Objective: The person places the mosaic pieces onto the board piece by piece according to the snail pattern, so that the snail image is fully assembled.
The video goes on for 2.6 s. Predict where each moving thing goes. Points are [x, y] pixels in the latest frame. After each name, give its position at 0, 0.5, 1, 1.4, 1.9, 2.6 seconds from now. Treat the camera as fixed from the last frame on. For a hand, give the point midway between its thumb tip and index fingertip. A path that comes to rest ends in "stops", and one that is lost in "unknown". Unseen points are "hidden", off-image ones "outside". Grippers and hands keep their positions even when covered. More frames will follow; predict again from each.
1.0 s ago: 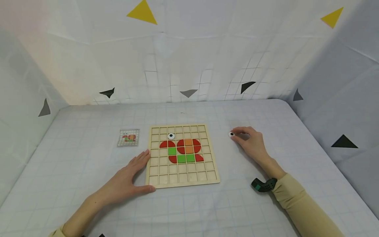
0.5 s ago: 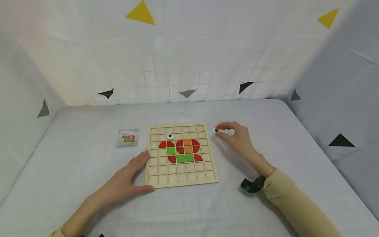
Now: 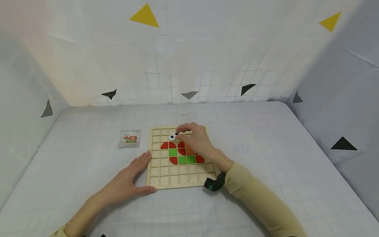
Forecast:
white mosaic eye piece with black pupil: [176, 134] [163, 135] stops
right hand: [180, 134] [166, 134] [167, 136] [170, 133] [214, 138] [243, 144]

